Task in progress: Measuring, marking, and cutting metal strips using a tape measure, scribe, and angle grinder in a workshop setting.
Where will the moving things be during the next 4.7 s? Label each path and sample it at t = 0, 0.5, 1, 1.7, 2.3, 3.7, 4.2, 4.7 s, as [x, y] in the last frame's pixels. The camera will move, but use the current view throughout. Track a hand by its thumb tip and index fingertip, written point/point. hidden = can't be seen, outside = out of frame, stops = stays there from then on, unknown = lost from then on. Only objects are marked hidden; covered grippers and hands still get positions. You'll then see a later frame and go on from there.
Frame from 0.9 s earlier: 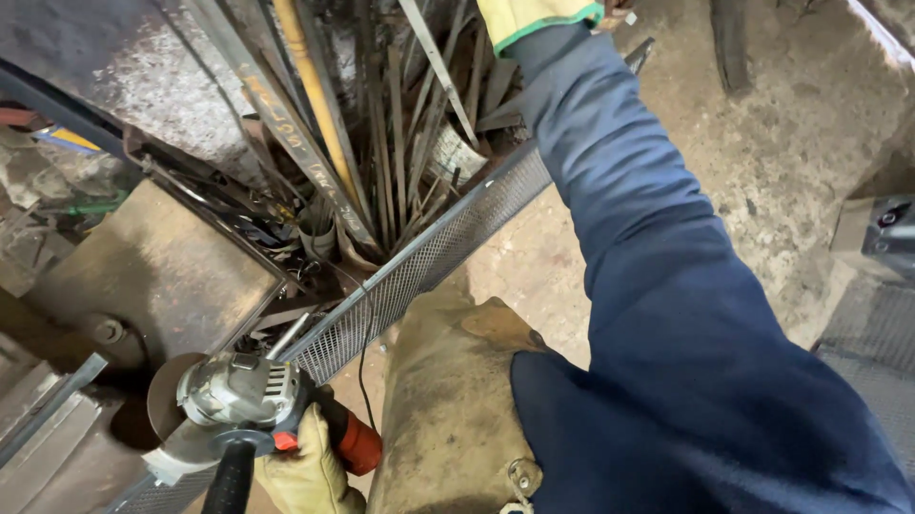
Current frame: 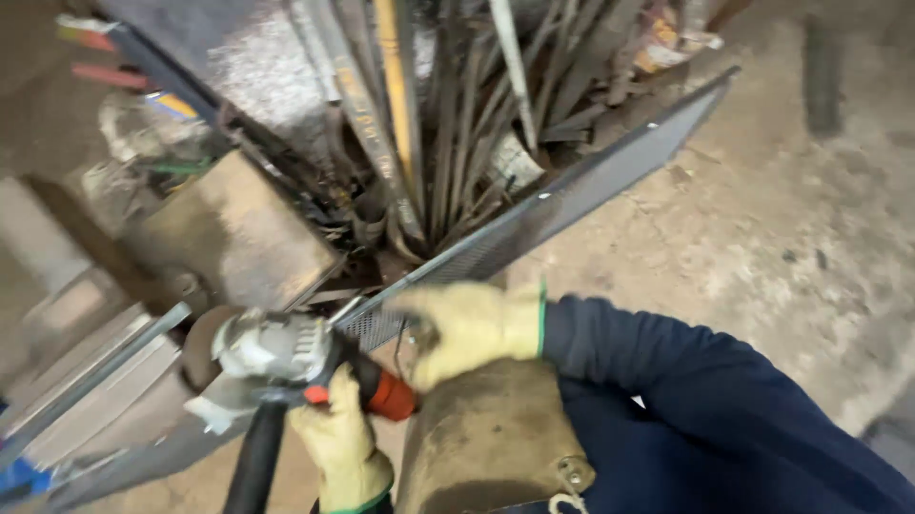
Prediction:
orange and black angle grinder: [300, 364] [352, 290] [306, 293] [314, 304] [257, 190] [234, 201] stops
left hand: [343, 368]/[334, 357] [339, 379]/[223, 354] [315, 317]/[253, 285] [329, 334]/[282, 311] [308, 477]/[262, 474] [667, 187]/[668, 168] unknown
right hand: [421, 375]/[395, 297] [380, 338]/[358, 317] [401, 302]/[386, 301] [388, 308]/[377, 308] [263, 226]/[252, 195] [554, 274]/[553, 265] [667, 184]/[675, 176] [671, 79]/[645, 97]

